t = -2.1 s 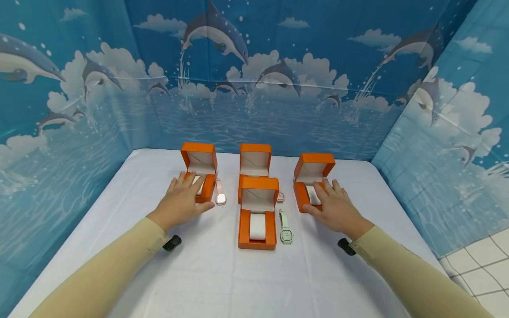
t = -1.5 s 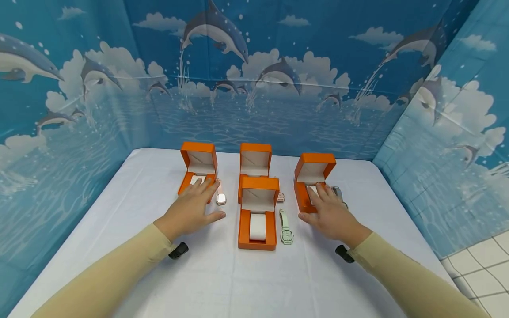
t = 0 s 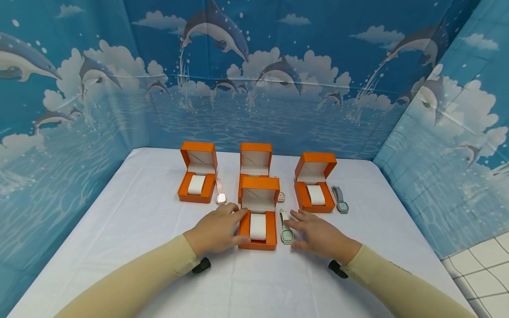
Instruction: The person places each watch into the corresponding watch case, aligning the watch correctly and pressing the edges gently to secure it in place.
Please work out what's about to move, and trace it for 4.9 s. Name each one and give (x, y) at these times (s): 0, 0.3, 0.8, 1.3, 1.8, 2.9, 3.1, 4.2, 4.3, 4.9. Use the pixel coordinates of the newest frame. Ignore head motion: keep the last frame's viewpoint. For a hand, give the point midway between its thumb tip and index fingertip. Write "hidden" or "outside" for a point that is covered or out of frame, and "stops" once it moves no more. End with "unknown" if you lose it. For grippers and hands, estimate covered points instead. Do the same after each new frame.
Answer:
pale green watch: (286, 234) (286, 234) (285, 234) (284, 233) (284, 233) (285, 231) (285, 230) (283, 223) stops
white watch cushion: (258, 226) (258, 226) (258, 226) (258, 226) (258, 225) (259, 222) (259, 221) (261, 215) (261, 214) (264, 212)
left hand: (257, 225) (260, 225) (263, 226) (263, 226) (263, 226) (264, 221) (264, 220) (266, 215) stops
right hand: (295, 236) (296, 237) (293, 237) (292, 237) (292, 236) (294, 234) (293, 234) (290, 228) stops

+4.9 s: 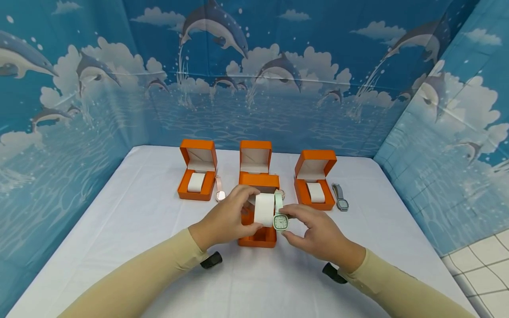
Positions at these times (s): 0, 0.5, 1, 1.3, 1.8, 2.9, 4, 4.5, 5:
pale green watch: (280, 220) (280, 217) (278, 214) (278, 213) (278, 212) stops
right hand: (287, 224) (286, 222) (285, 218) (285, 216) (285, 215) (286, 213) stops

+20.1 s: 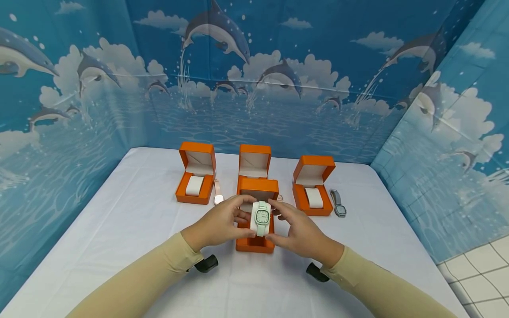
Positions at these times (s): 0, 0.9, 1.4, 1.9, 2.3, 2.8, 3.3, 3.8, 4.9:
pale green watch: (262, 217) (261, 218) (259, 219) (258, 222) (257, 229) stops
white watch cushion: (260, 218) (260, 220) (258, 221) (257, 224) (256, 230) stops
left hand: (266, 217) (266, 219) (263, 220) (262, 223) (260, 224) stops
right hand: (274, 218) (271, 219) (272, 220) (269, 224) (267, 229) (268, 231) (267, 232) (267, 232) (271, 229)

